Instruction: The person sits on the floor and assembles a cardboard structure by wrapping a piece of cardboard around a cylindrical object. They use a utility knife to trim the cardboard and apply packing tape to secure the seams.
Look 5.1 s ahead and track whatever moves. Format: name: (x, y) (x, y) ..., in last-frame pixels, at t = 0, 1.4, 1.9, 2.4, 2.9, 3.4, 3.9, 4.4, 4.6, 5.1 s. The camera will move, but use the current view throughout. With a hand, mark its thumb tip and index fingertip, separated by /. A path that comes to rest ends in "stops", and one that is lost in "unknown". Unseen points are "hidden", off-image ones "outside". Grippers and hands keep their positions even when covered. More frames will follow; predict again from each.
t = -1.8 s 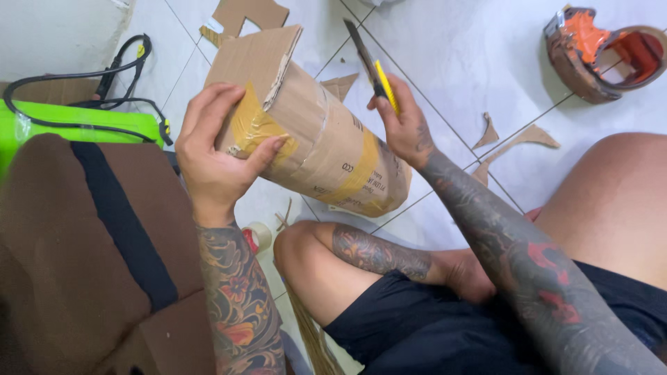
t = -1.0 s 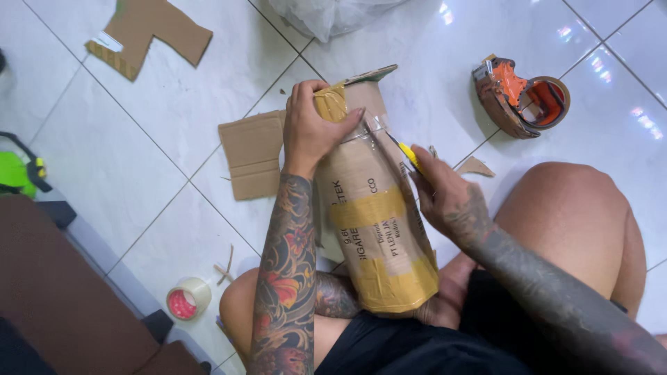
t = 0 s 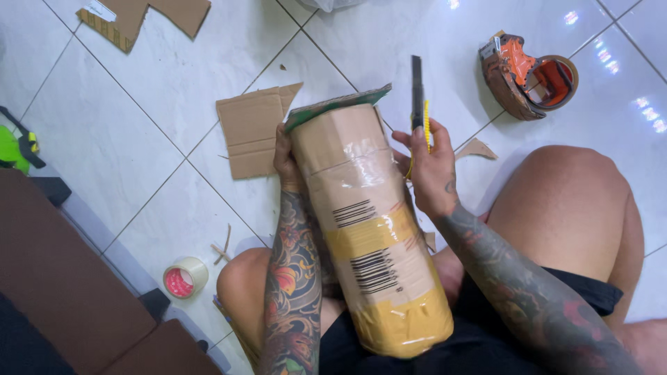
cardboard-wrapped cylinder: (367, 224) (323, 249) (310, 188) (337, 180) (381, 187) (387, 199) (373, 219) (368, 211) (343, 202) (281, 170)
yellow utility knife: (420, 115) (390, 186) (344, 129) (324, 178) (377, 206) (382, 213) (391, 229) (375, 229) (378, 194) (267, 134)
left hand: (291, 133)/(296, 123) (256, 273)/(237, 203) (195, 167)/(180, 114) (262, 166)/(250, 106) (344, 166)/(335, 123) (347, 161)/(348, 124) (344, 178)/(351, 140) (332, 161)/(341, 121) (273, 136)/(274, 101) (150, 99)/(178, 86)
right hand: (416, 130)/(416, 118) (379, 198)/(402, 176) (358, 158)/(354, 132) (351, 181)/(325, 161) (407, 213)/(382, 194) (417, 226)/(396, 205) (422, 234)/(401, 215) (409, 240)/(396, 218) (406, 211)/(391, 183) (302, 148)/(277, 126)

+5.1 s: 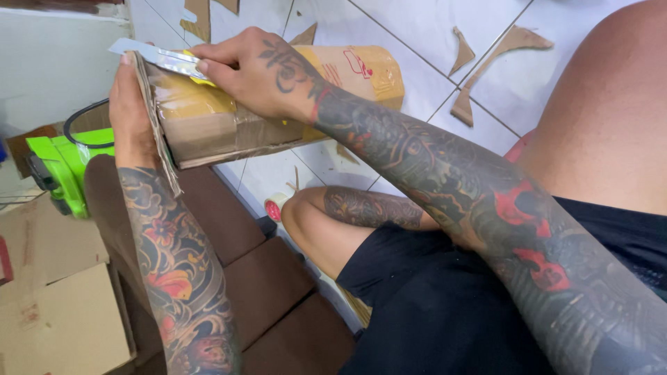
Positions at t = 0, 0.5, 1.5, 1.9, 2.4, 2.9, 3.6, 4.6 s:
cardboard-wrapped cylinder: (266, 109) (269, 111) (290, 104) (293, 101) (299, 100) (302, 86) (310, 92) (301, 119)
yellow utility knife: (175, 63) (188, 77) (241, 74) (308, 95) (311, 90) (302, 93) (304, 113) (280, 98)
left hand: (128, 63)/(158, 52) (124, 59)/(157, 50) (169, 35)/(189, 38) (211, 27)/(203, 4) (221, 24)/(219, 7) (226, 22)/(221, 5) (228, 22)/(222, 5) (226, 73)/(216, 54)
right hand: (208, 69)/(194, 57) (215, 76)/(206, 76) (280, 91)/(264, 68) (331, 101)/(315, 80) (336, 97)/(318, 74) (340, 111)/(316, 90) (346, 124)/(323, 107) (316, 91)/(293, 77)

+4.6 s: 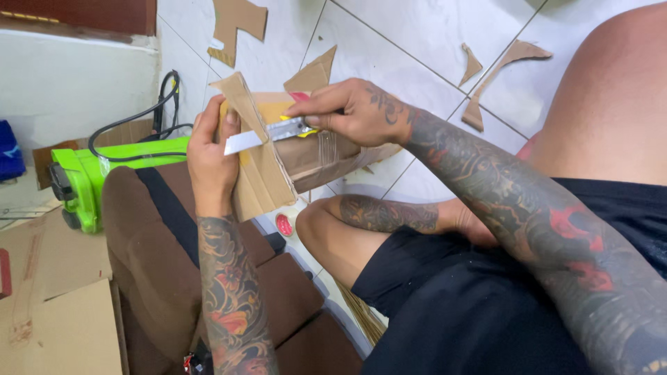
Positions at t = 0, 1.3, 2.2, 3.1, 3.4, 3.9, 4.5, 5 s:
cardboard-wrapped cylinder: (302, 146) (291, 132) (265, 145) (229, 157) (228, 161) (237, 160) (244, 183) (244, 183)
yellow utility knife: (281, 130) (286, 142) (289, 163) (267, 193) (260, 214) (398, 87) (425, 109) (425, 109)
orange tape dispenser with brown tape: outside outside outside outside outside outside outside (461, 19)
curved cardboard offcut with green backing: (250, 109) (245, 123) (262, 133) (238, 155) (295, 156) (406, 251) stops
left hand: (231, 111)/(220, 94) (224, 105)/(213, 93) (233, 109)/(219, 99) (224, 105)/(213, 95) (222, 104)/(211, 93) (232, 115)/(222, 96) (240, 147)/(162, 99) (377, 213)/(327, 160)
right hand: (314, 121)/(292, 110) (325, 140)/(298, 131) (332, 153)/(309, 142) (332, 161)/(312, 154) (339, 172)/(321, 169) (437, 75)/(431, 59) outside (497, 49)/outside

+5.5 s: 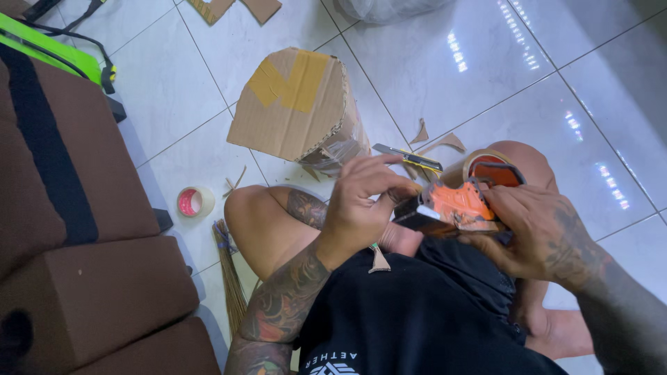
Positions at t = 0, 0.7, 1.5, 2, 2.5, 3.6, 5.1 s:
cardboard-wrapped cylinder: (302, 112) (302, 112) (302, 112) (302, 112) (302, 112) (302, 112) (323, 127)
orange tape dispenser with brown tape: (464, 200) (466, 74) (488, 99) stops
strip of brown packing tape: hidden (496, 151) (376, 76) (341, 77) (309, 61) (332, 68) (356, 88)
left hand: (399, 190)/(409, 185) (499, 171)/(472, 163) (360, 51)/(364, 49) (310, 67)/(309, 64) (311, 52)/(319, 52) (306, 55)/(287, 44) (329, 89)/(302, 75)
right hand: (468, 239)/(486, 202) (450, 90)/(475, 88) (483, 92)/(403, 82) (394, 79)/(391, 66) (405, 59)/(367, 51) (371, 54)/(377, 70) (388, 76)/(395, 85)

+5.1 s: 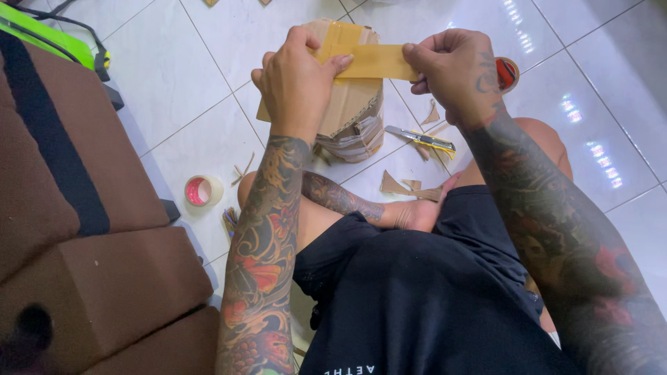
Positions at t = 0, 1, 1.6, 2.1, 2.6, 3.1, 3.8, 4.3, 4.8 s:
cardboard-wrapped cylinder: (342, 102) (364, 80) (362, 74) (345, 83) (363, 79) (387, 90) (366, 93) (364, 104) (369, 87)
yellow utility knife: (422, 139) (422, 139) (422, 139) (422, 139) (422, 139) (416, 140) (501, 78) (501, 78) (426, 147)
strip of brown packing tape: (375, 61) (369, 74) (374, 71) (351, 66) (330, 31) (346, 24) (344, 61) (340, 63) (313, 22)
left hand: (346, 62)/(318, 46) (377, 117)/(363, 40) (369, 122)/(361, 45) (371, 100)/(331, 35) (346, 71)/(319, 55) (366, 24)/(351, 18) (361, 71)/(344, 50) (359, 65)/(338, 50) (324, 19)/(310, 10)
right hand: (411, 47)/(416, 58) (396, 81)/(398, 95) (390, 121)/(417, 75) (366, 125)/(383, 76) (438, 88)/(469, 61) (411, 163)/(419, 139) (369, 140)/(359, 64) (365, 122)/(359, 64) (427, 142)/(425, 122)

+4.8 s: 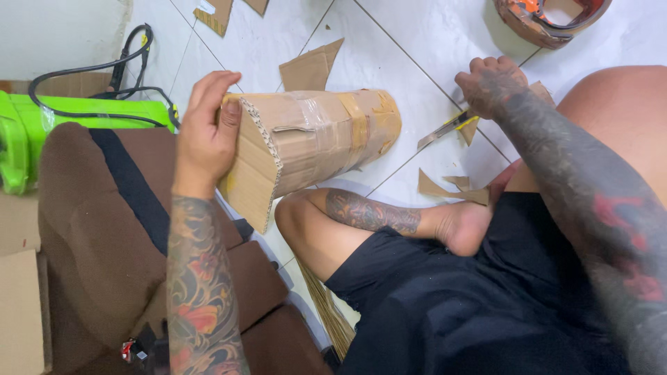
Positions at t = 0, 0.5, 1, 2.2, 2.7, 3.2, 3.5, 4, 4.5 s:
cardboard-wrapped cylinder: (307, 141) (297, 134) (307, 127) (322, 120) (324, 115) (325, 114) (325, 117) (321, 113) (318, 109)
yellow utility knife: (456, 123) (431, 120) (443, 119) (364, 145) (346, 132) (342, 122) (354, 122) (358, 119) (338, 91)
strip of brown packing tape: (233, 100) hidden hidden (268, 103) (265, 99) (264, 94) (264, 93) (262, 88) (257, 82)
left hand: (234, 100)/(233, 82) (185, 80)/(203, 91) (205, 77)/(217, 89) (282, 103)/(265, 93) (280, 98)/(262, 89) (275, 93)/(264, 86) (275, 86)/(264, 81) (275, 85)/(265, 79) (270, 79)/(260, 75)
right hand: (466, 108)/(459, 83) (445, 117)/(442, 104) (460, 133)/(463, 105) (391, 196)/(383, 155) (384, 193)/(368, 150) (382, 187)/(362, 142) (388, 183)/(370, 140) (385, 172)/(369, 131) (378, 157)/(361, 117)

